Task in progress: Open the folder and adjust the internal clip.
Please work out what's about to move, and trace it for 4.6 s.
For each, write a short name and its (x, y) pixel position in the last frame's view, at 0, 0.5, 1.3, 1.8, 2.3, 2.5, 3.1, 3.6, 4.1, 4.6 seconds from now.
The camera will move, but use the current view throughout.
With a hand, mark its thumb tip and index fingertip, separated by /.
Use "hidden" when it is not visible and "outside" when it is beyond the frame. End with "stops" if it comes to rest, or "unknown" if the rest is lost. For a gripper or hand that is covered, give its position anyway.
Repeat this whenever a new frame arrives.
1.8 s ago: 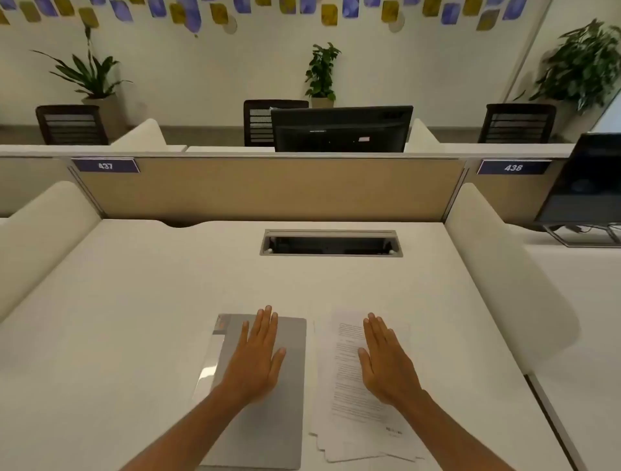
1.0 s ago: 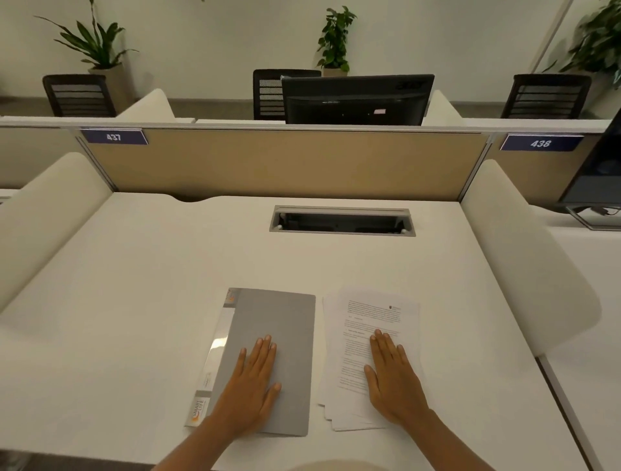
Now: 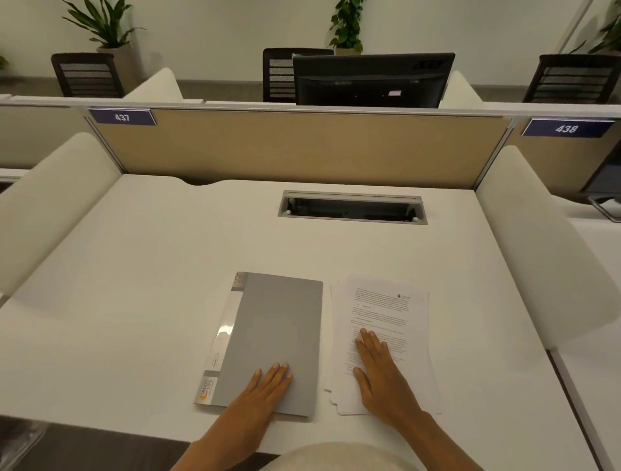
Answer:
gray plastic folder: (266, 342) (266, 335) (265, 334) (224, 336) (200, 333) (200, 333) (204, 336) (209, 337) stops
left hand: (262, 441)/(283, 381) (249, 460)/(282, 367) (229, 388)/(221, 352) (161, 387)/(168, 372) (109, 381)/(123, 375) (115, 379)/(119, 376) (132, 378)/(87, 383) (138, 383)/(95, 395) (200, 376)/(169, 358) (231, 380)/(186, 353)
right hand: (358, 367)/(361, 337) (346, 367)/(346, 339) (311, 391)/(310, 356) (313, 397)/(314, 365) (310, 385)/(306, 350) (311, 389)/(308, 355) (320, 447)/(317, 392) (320, 439)/(318, 388) (319, 437)/(318, 387) (314, 427)/(315, 389)

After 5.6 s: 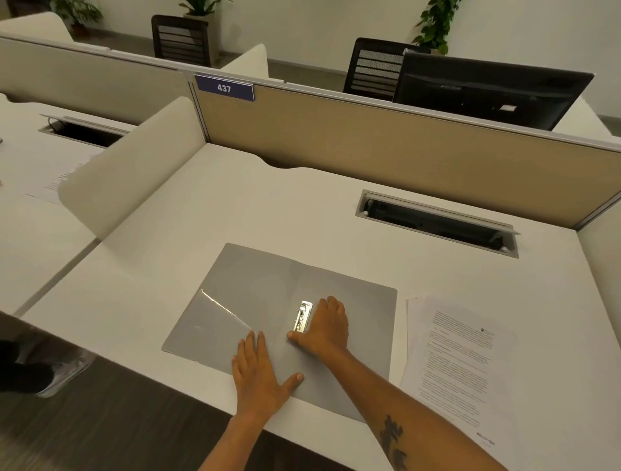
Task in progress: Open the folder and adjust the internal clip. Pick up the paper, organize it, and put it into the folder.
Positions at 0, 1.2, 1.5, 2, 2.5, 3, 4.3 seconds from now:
left hand: (303, 370)/(259, 332) (304, 367)/(265, 336) (303, 366)/(264, 336) (303, 367)/(263, 336) (303, 366)/(263, 335) (304, 366)/(262, 336) (404, 355)/(390, 320)
right hand: (284, 332)/(320, 304) (287, 325)/(290, 320) (290, 324)/(292, 322) (303, 292)/(304, 298) (308, 283)/(309, 292) (310, 283)/(314, 296) (452, 416)/(462, 384)

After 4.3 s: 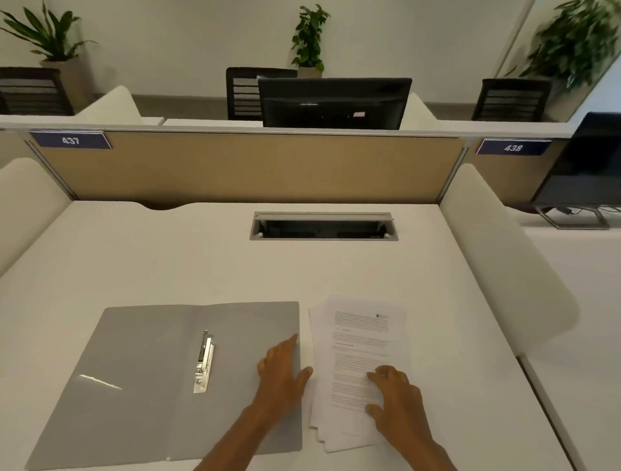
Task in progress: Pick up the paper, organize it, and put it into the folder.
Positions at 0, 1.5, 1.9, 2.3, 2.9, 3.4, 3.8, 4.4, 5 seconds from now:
stack of printed paper sheets: (359, 371) (364, 371) (370, 364) (379, 349) (388, 329) (381, 343) (383, 335) (374, 335) (313, 378)
left hand: (310, 366)/(293, 336) (352, 355)/(341, 343) (353, 351)/(342, 337) (356, 343)/(344, 325) (358, 332)/(338, 307) (356, 347)/(338, 328) (350, 338)/(334, 318) (342, 342)/(331, 326) (281, 379)/(268, 358)
right hand: (362, 408)/(367, 374) (363, 402)/(368, 367) (390, 365)/(413, 342) (403, 348)/(407, 335) (419, 338)/(429, 320) (405, 350)/(419, 331) (409, 345)/(422, 322) (401, 343)/(408, 330) (341, 369)/(345, 358)

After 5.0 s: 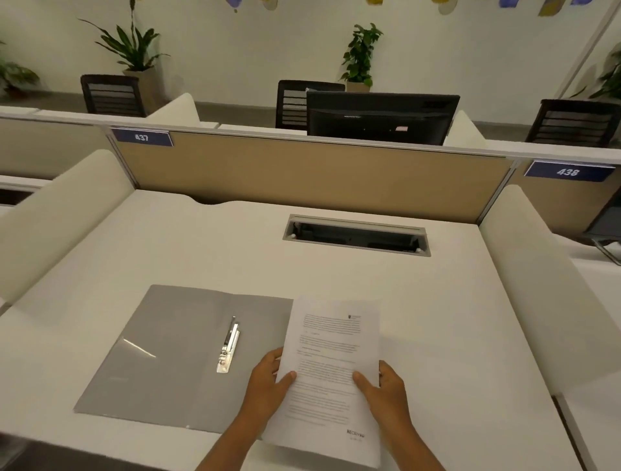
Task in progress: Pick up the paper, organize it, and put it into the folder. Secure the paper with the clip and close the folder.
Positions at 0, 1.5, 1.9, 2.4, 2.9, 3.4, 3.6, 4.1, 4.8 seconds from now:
stack of printed paper sheets: (328, 377) (264, 361) stops
left hand: (297, 372)/(287, 350) (233, 415)/(213, 376) (235, 426)/(214, 376) (238, 420)/(215, 377) (238, 421)/(215, 377) (238, 421)/(215, 378) (238, 421)/(215, 378) (237, 420)/(223, 384) (234, 419)/(222, 383)
right hand: (356, 372)/(361, 363) (290, 355)/(295, 347) (288, 355)/(295, 345) (289, 354)/(297, 345) (293, 355)/(308, 343) (298, 353)/(308, 343) (297, 354)/(307, 343) (283, 363)/(296, 336) (232, 317)/(237, 313)

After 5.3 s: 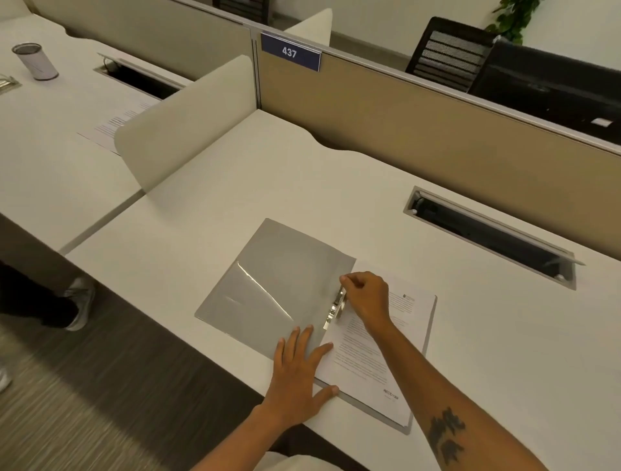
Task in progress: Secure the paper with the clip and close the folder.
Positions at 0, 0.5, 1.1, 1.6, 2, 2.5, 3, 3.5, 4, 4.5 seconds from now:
gray plastic folder: (315, 311) (315, 311) (315, 311) (315, 311) (315, 311) (315, 311) (324, 305) (358, 309) (387, 328) (378, 335)
left hand: (341, 384)/(330, 341) (342, 384)/(330, 341) (342, 384)/(330, 343) (343, 386)/(331, 343) (315, 349)/(299, 310) (233, 297)/(210, 284) (234, 273)/(225, 264) (329, 317)/(335, 274) (433, 383)/(430, 333) (445, 409)/(418, 356)
right hand: (342, 278)/(342, 280) (325, 313)/(340, 300) (318, 323)/(352, 295) (319, 322)/(350, 295) (358, 355)/(379, 328) (372, 387)/(381, 363) (372, 385)/(381, 363) (379, 385)/(384, 361) (444, 345)/(434, 336) (432, 370)/(439, 356)

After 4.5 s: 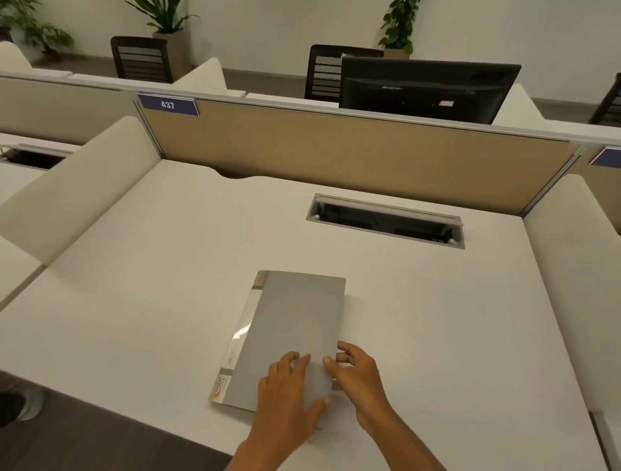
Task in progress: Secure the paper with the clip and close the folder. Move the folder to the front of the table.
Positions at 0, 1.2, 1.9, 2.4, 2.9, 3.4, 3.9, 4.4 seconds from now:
gray plastic folder: (284, 340) (287, 345) (284, 339) (263, 292) (253, 244) (264, 220) (271, 216) (273, 215)
left hand: (332, 391)/(308, 349) (241, 359)/(230, 350) (229, 353)/(226, 344) (210, 301)/(208, 294) (209, 248)/(208, 245) (226, 215)/(231, 212) (232, 209)/(233, 212) (233, 214)/(228, 212)
right hand: (324, 358)/(336, 344) (307, 390)/(328, 349) (321, 376)/(326, 351) (295, 324)/(299, 299) (279, 269)/(279, 246) (287, 236)/(287, 219) (294, 229)/(294, 213) (297, 226)/(306, 217)

